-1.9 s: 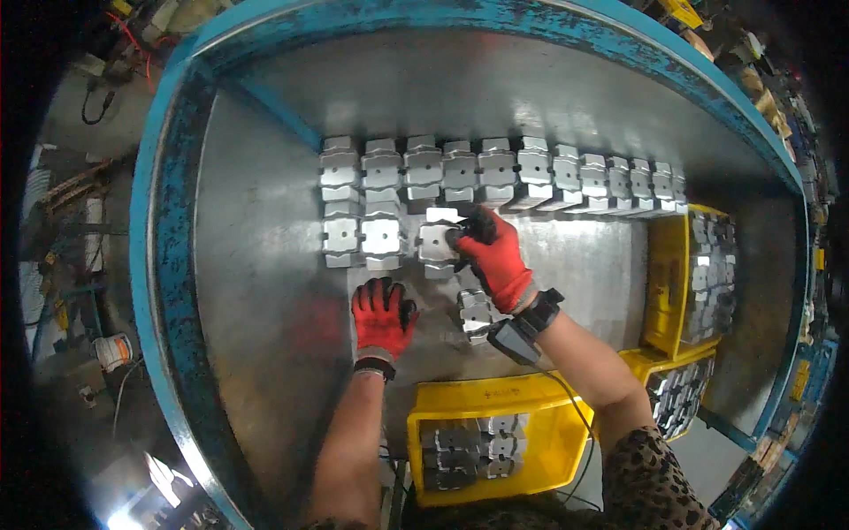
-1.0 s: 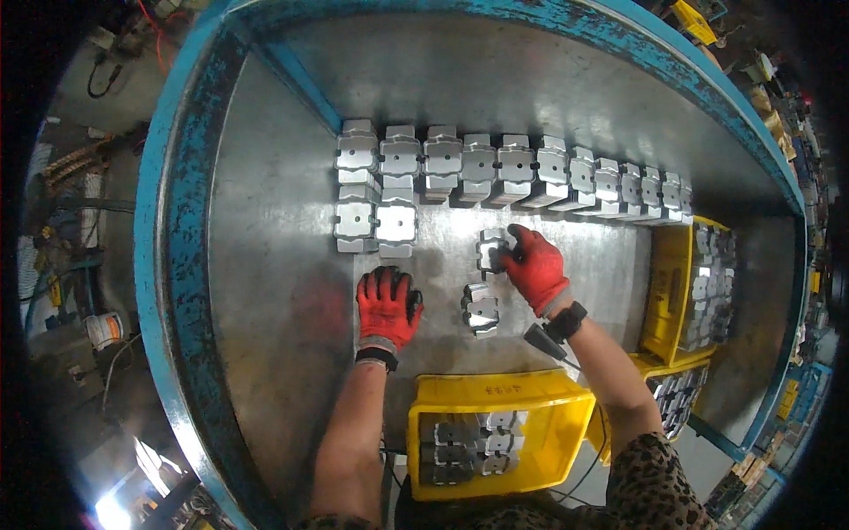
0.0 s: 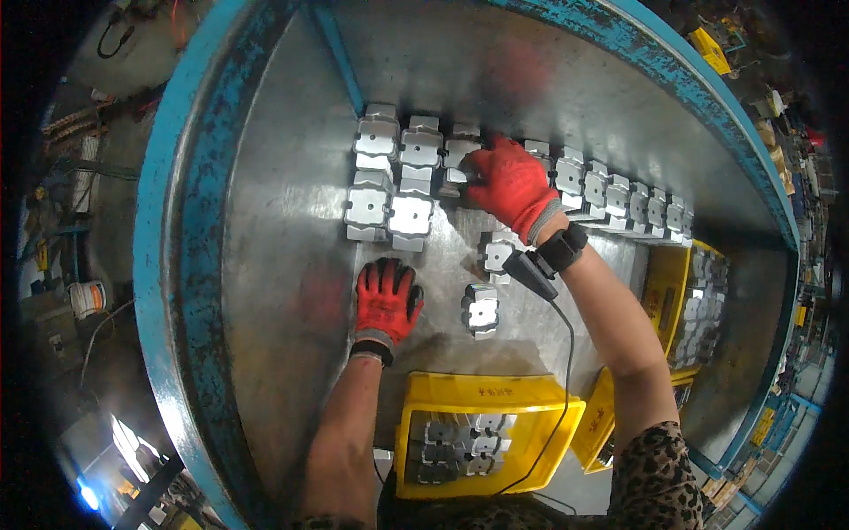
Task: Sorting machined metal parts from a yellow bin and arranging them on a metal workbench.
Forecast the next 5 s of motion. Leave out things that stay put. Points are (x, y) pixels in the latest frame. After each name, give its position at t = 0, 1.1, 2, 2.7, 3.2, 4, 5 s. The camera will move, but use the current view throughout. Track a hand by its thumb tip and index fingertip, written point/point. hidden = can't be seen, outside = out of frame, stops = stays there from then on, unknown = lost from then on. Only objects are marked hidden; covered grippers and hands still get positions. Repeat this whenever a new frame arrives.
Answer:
notched metal plate: (460, 159) (544, 259) (544, 269) (546, 265) (553, 267) (554, 271) (520, 272)
right hand: (472, 192)/(469, 165) (552, 286)/(552, 278) (541, 300)/(542, 283) (530, 288)/(549, 286) (544, 282)/(561, 262) (552, 264)/(556, 237) (442, 142)/(448, 136)

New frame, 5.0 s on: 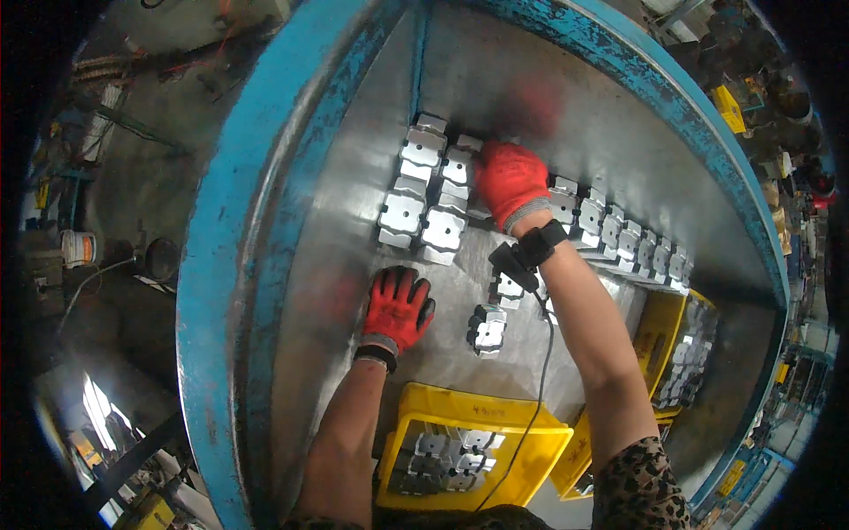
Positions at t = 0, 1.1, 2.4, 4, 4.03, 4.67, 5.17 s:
notched metal plate: hidden (513, 181) (525, 336) stops
nested notched metal plates: hidden hidden hidden (560, 265) (563, 275) (567, 336) (568, 333)
left hand: (429, 314)/(423, 284) (425, 313)/(419, 285) (427, 314)/(421, 283) (428, 316)/(424, 284) (426, 316)/(422, 284) (406, 304)/(401, 273) (406, 303)/(401, 270)
right hand: (480, 165)/(485, 160) (528, 180)/(537, 167) (478, 166)/(488, 154) (583, 264)/(588, 254) (586, 280)/(590, 270) (579, 344)/(586, 337) (576, 333)/(582, 324)

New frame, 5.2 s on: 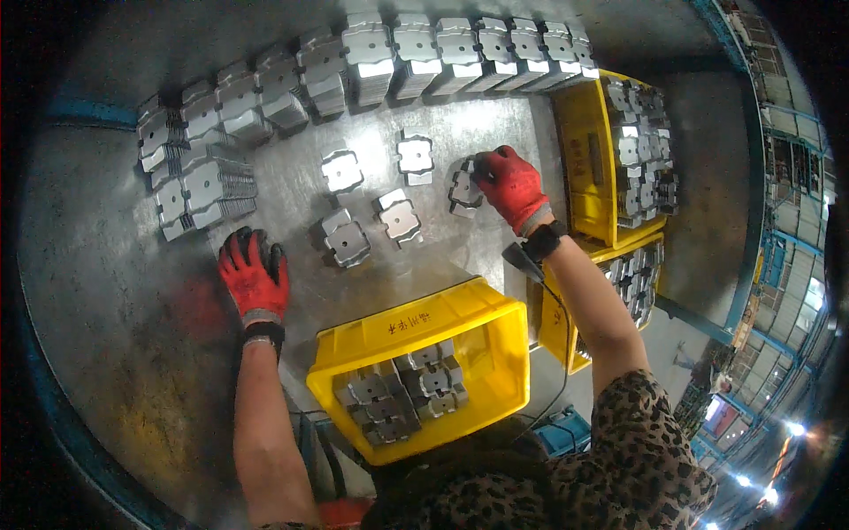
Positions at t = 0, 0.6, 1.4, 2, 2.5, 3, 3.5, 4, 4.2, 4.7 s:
nested notched metal plates: (467, 185) (487, 194) (482, 189) (475, 193) (474, 187) (469, 198) (262, 104) (204, 108) (212, 118) (208, 118)
left hand: (276, 257)/(251, 232) (278, 254)/(255, 230) (278, 259)/(251, 233) (276, 258)/(250, 233) (275, 259)/(249, 236) (288, 257)/(263, 232) (291, 255)/(267, 231) (296, 257)/(270, 232) stops
right hand: (476, 180)/(479, 167) (520, 196)/(521, 173) (511, 207)/(503, 203) (488, 221)/(483, 215) (487, 196)/(492, 170) (478, 186)/(479, 168) (263, 81)/(250, 48) (211, 87)/(198, 56) (216, 103)/(202, 78) (220, 96)/(211, 84)

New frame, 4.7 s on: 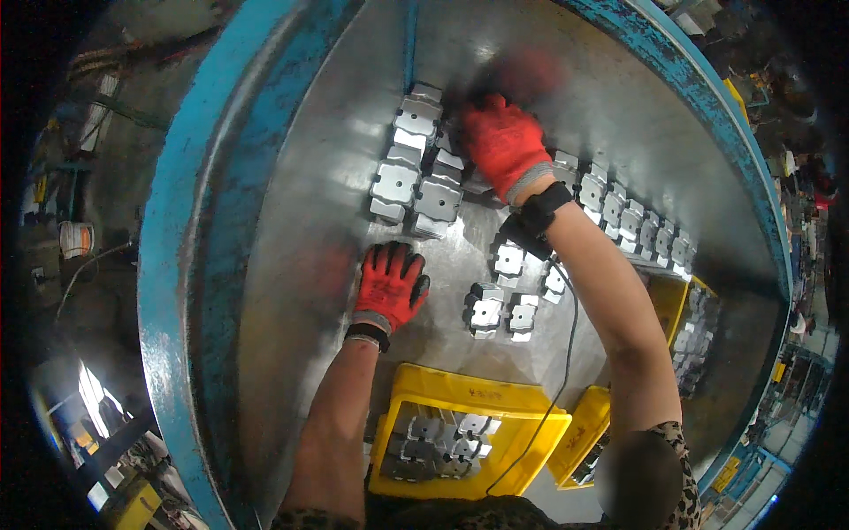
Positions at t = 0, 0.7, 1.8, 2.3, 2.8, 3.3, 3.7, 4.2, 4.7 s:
notched metal plate: (554, 281) (554, 281) (554, 281) (554, 281) (554, 281) (554, 281) (554, 281) (552, 281) (526, 269)
notched metal plate: (418, 115) (414, 121) (421, 111) (437, 110) (460, 118) (609, 287) (587, 307) hidden hidden
left hand: (423, 292)/(417, 259) (425, 288)/(420, 260) (427, 289)/(421, 260) (427, 287)/(422, 260) (424, 290)/(418, 260) (411, 286)/(404, 252) (406, 282)/(399, 249) (414, 282)/(409, 248) (411, 285)/(406, 252)
right hand: (473, 135)/(471, 119) (418, 155)/(421, 135) (449, 125)/(442, 94) (470, 115)/(463, 91) (506, 112)/(508, 94) (625, 288)/(629, 282) (579, 330)/(581, 323) (561, 270)/(563, 253) (538, 257)/(541, 243)

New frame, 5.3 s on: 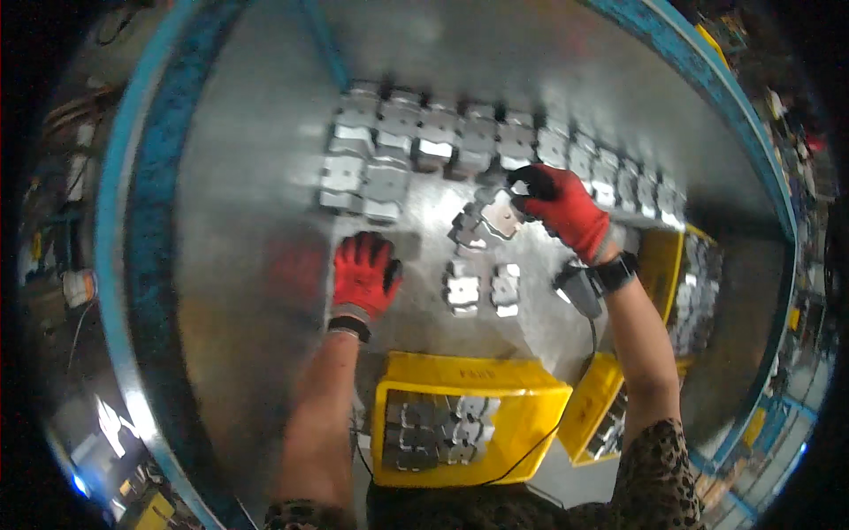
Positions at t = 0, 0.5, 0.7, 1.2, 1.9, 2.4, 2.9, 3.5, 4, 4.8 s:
notched metal plate stack: (471, 228) (471, 228) (471, 228) (471, 228) (467, 234) (465, 238) (495, 247) (506, 273) (526, 286) (430, 114)
notched metal plate: (500, 213) (369, 119) (358, 107) stops
right hand: (516, 206)/(511, 183) (390, 106)/(383, 72) (381, 95)/(368, 63) (371, 106)/(357, 68) (386, 144)/(389, 116) (475, 229)/(457, 210) (512, 253)/(519, 237) (522, 284)/(525, 261) (541, 306)/(553, 275) (431, 146)/(423, 147)

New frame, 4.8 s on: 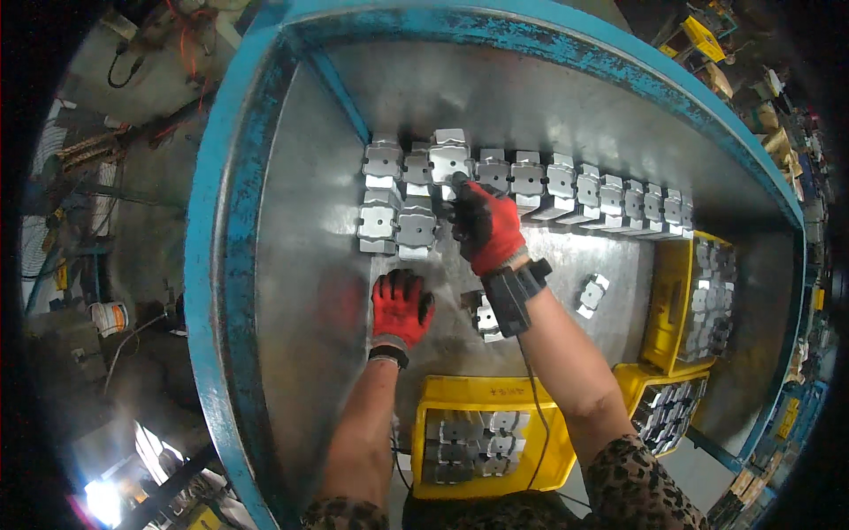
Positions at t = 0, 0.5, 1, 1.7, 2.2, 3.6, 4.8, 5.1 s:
notched metal plate stack: (450, 160) (423, 161) (420, 168) stops
notched metal plate: (593, 294) (593, 294) (593, 294) (593, 294) hidden (573, 299) (583, 286) (584, 286)
left hand: (427, 309)/(414, 278) (431, 308)/(419, 279) (429, 307)/(416, 280) (429, 308)/(416, 280) (423, 309)/(409, 280) (408, 304)/(395, 274) stops
right hand: (453, 189)/(446, 190) (425, 189)/(427, 197) (422, 213)/(440, 195) (421, 201)/(418, 178) (530, 237)/(535, 202) (585, 306)/(590, 290) (589, 297)/(596, 290) (590, 296)/(600, 276)

